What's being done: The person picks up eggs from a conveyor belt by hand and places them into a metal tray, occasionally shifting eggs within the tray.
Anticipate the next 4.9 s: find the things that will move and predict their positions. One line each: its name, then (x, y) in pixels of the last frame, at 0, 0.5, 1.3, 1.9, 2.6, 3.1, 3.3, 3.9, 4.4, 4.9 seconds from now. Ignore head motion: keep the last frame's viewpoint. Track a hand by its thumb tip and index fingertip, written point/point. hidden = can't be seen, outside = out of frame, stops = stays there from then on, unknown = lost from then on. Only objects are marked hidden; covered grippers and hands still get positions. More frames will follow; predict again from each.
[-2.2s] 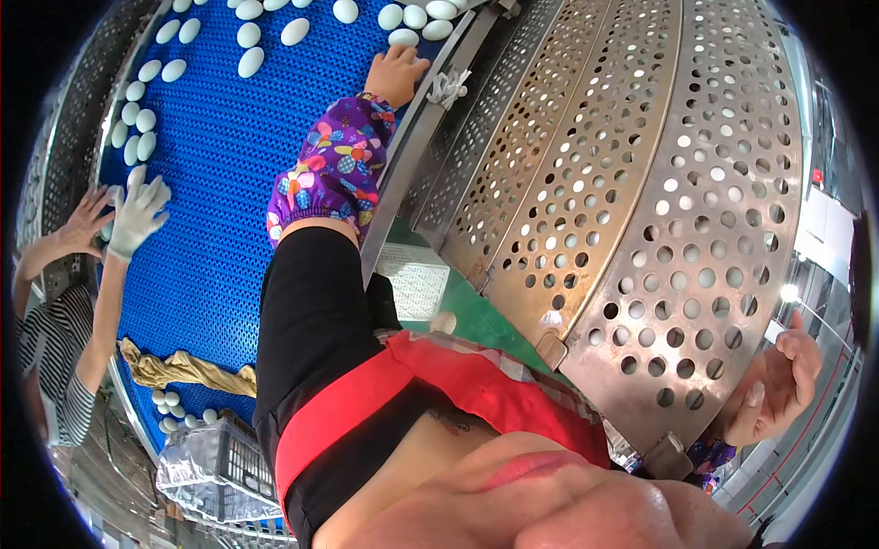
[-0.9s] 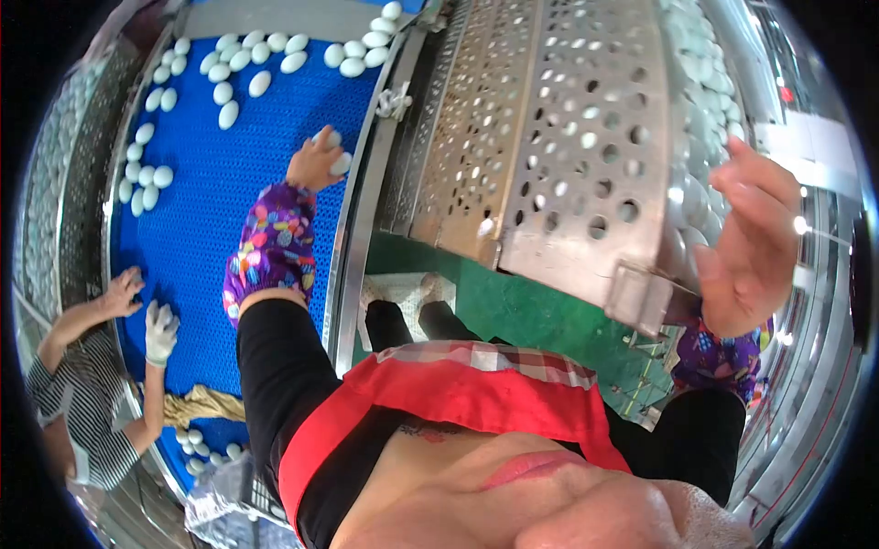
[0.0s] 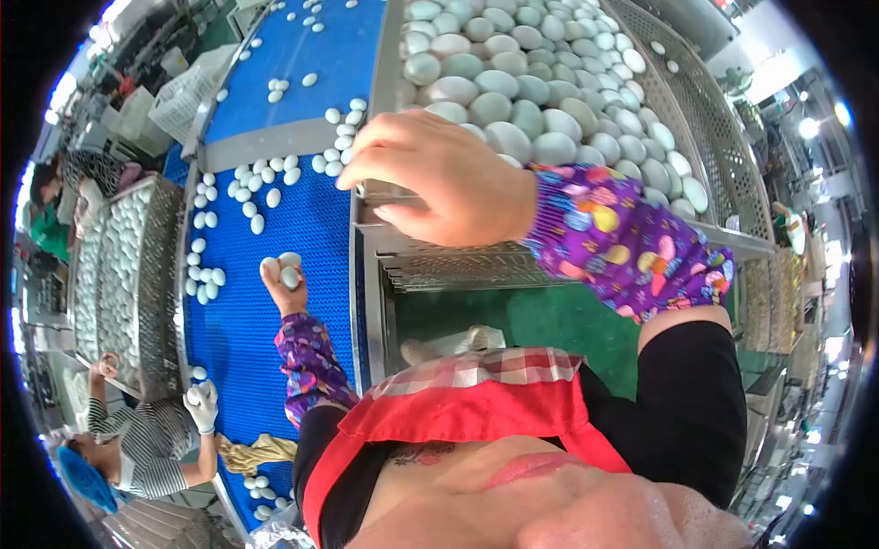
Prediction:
handful of pale eggs: (283, 269) (405, 13) (525, 59) hidden hidden hidden hidden hidden hidden hidden
pale egg: hidden hidden hidden hidden (517, 46) (518, 29) (518, 17) (263, 343) (326, 519) hidden
left hand: (261, 266)/(274, 258) (413, 35)/outside (528, 66)/(524, 47) (286, 63)/(285, 33) (301, 270)/(290, 242) (325, 226)/(335, 214) (329, 226)/(337, 212) (229, 342)/(236, 304) (322, 521)/(320, 517) (322, 534)/(319, 539)
right hand: (382, 208)/(354, 183) (650, 51)/(659, 31) (546, 67)/(554, 40) (509, 87)/(493, 54) (525, 58)/(494, 38) (534, 26)/(518, 18) (528, 10)/(507, 4) (256, 245)/(213, 205) (317, 201)/(300, 189) (341, 207)/(327, 195)

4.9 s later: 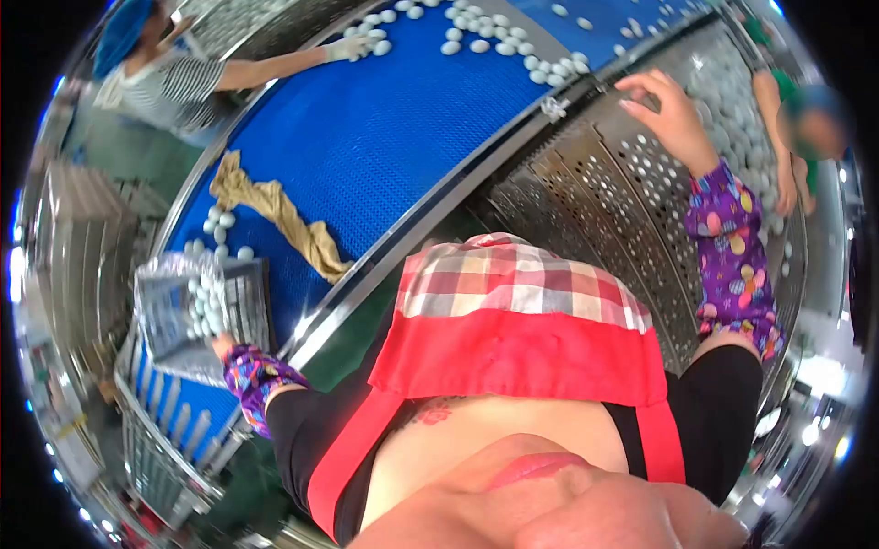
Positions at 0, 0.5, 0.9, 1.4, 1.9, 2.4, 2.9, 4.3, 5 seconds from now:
handful of pale eggs: hidden (460, 45) (460, 45) (481, 52) (451, 75) (582, 9) (778, 168) hidden hidden
pale egg: hidden hidden hidden hidden hidden hidden hidden (804, 230) (731, 143)
left hand: (222, 328)/(213, 331) (339, 161)/(330, 144) (469, 78)/(455, 57) (495, 61)/(490, 50) (463, 83)/(453, 72) (599, 10)/outside (776, 184)/(772, 166) (762, 186)/(761, 169) (733, 131)/(733, 134)
right hand: (626, 102)/(625, 87) (631, 110)/(634, 102) (638, 121)/(629, 105) (638, 131)/(629, 115) (634, 115)/(629, 107) (639, 116)/(643, 105) (756, 181)/(761, 168) (801, 237)/(811, 226) (757, 239)/(772, 209)

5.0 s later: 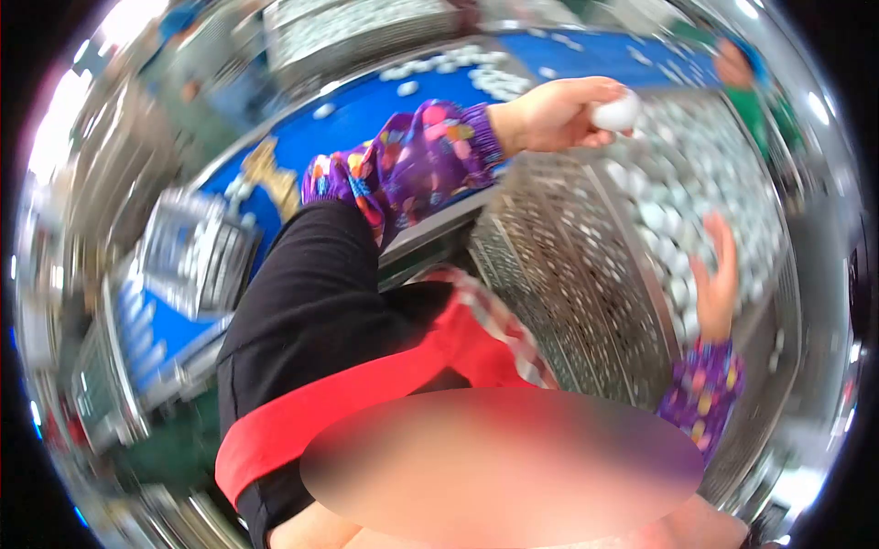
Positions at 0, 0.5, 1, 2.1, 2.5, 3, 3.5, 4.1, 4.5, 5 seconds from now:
pale egg: (615, 111) (212, 251) hidden hidden hidden hidden hidden hidden hidden hidden
handful of pale eggs: hidden hidden hidden (537, 115) (528, 124) (485, 144) (448, 169) (421, 137) (537, 24) (737, 265)
left hand: (607, 91)/(622, 105) (217, 243)/(209, 252) (212, 241)/(199, 244) (543, 132)/(545, 116) (530, 138)/(531, 128) (489, 157)/(489, 145) (456, 184)/(452, 171) (404, 123)/(425, 127) (528, 8)/(556, 16) (732, 283)/(743, 263)
right hand: (696, 257)/(717, 219) (588, 213)/(591, 164) (592, 195)/(599, 159) (580, 183)/(594, 163) (576, 179)/(594, 153) (570, 171)/(592, 135) (572, 165)/(584, 122) (574, 162)/(589, 119) (660, 160)/(685, 137) (789, 298)/(797, 306)

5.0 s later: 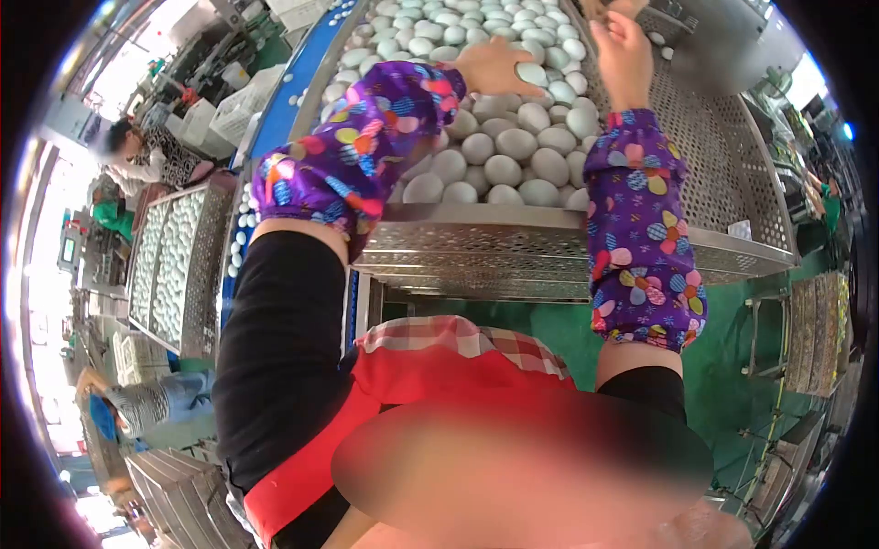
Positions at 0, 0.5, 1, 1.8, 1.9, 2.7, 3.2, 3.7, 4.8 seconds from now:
handful of pale eggs: (525, 75) (529, 57) (491, 72) hidden hidden hidden hidden hidden hidden
handful of pale eggs: hidden hidden hidden hidden hidden (336, 170) (337, 194) (333, 263) (291, 297)
left hand: (539, 94)/(528, 65) (536, 86)/(530, 66) (489, 87)/(488, 60) (267, 291)/(260, 285) (287, 283)/(278, 278) (350, 166)/(339, 156) (342, 197)/(337, 185) (341, 263)/(333, 255) (272, 298)/(283, 289)
right hand: (594, 24)/(612, 15) (535, 67)/(547, 52) (499, 101)/(512, 66) (267, 256)/(230, 227) (260, 257)/(226, 229) (268, 253)/(266, 238) (269, 251)/(267, 235) (273, 244)/(262, 227) (269, 242)/(259, 222)

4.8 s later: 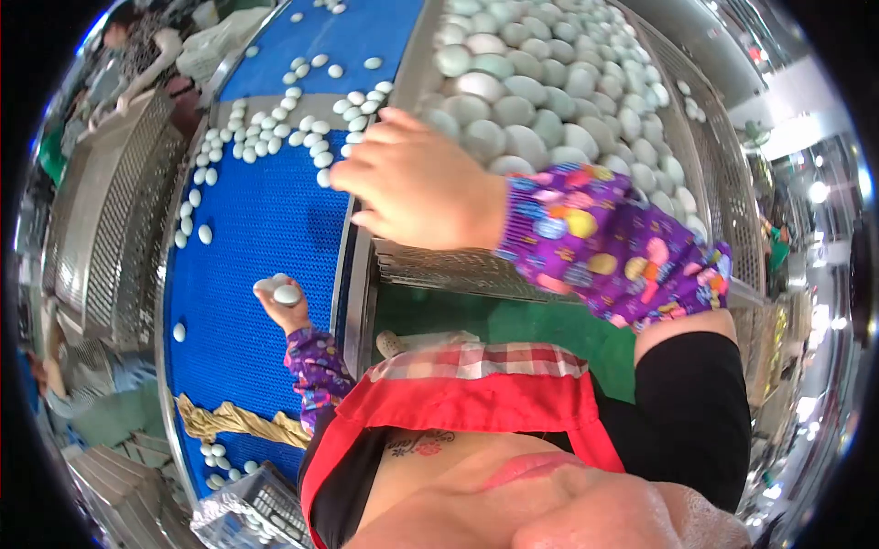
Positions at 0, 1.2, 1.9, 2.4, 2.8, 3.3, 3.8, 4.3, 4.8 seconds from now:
handful of pale eggs: (279, 288) (653, 106) (638, 99) hidden hidden hidden hidden hidden hidden
handful of pale eggs: hidden hidden hidden hidden hidden hidden (313, 144) (313, 189) (321, 241)
left hand: (254, 289)/(268, 277) (659, 128)/(652, 101) (640, 97)/(629, 76) (209, 264)/(190, 250) (305, 319)/(288, 296) (320, 231)/(309, 214) (332, 154)/(326, 136) (327, 192)/(317, 183) (322, 234)/(316, 233)
right hand: (361, 221)/(348, 186) (745, 122)/(754, 125) (655, 134)/(655, 112) (691, 136)/(693, 99) (376, 256)/(301, 184) (428, 208)/(378, 128) (456, 207)/(417, 151) (424, 213)/(413, 142) (465, 220)/(414, 134)

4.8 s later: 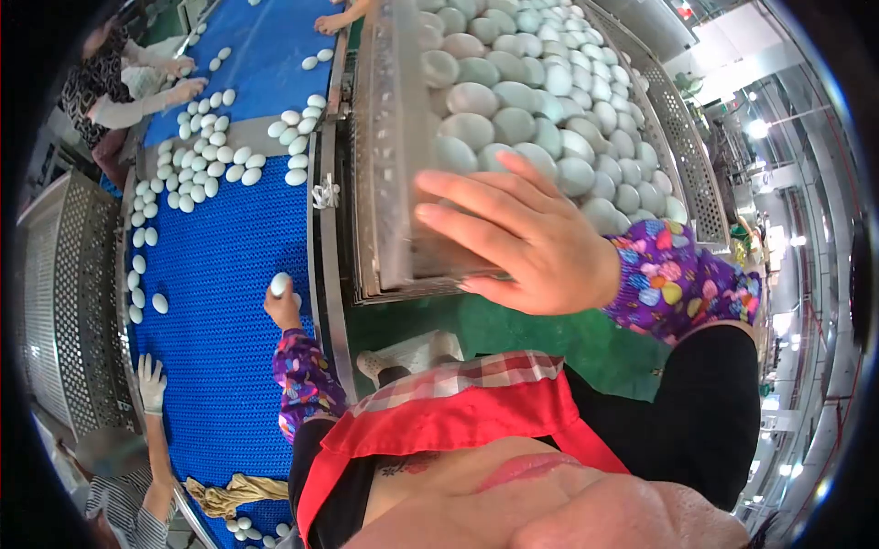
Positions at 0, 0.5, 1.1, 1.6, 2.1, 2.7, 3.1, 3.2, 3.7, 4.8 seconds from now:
handful of pale eggs: (284, 290) (264, 255) (642, 115) (604, 111) hidden hidden hidden hidden hidden hidden
pale egg: hidden hidden hidden hidden hidden hidden (569, 110) (542, 101) (594, 67) (643, 81)
left hand: (284, 282)/(276, 282) (304, 269)/(206, 194) (648, 132)/(642, 101) (622, 130)/(622, 113) (550, 9)/(548, 11) outside outside outside (522, 41)/(535, 23) (556, 67)/(558, 36)
right hand: (475, 284)/(422, 217) (653, 189)/(676, 143) (663, 108)/(663, 94) (614, 116)/(610, 92) (611, 142)/(605, 107) (597, 103)/(598, 79) (584, 115)/(564, 86) (556, 104)/(531, 86) (593, 85)/(579, 64) (666, 79)/(637, 67)

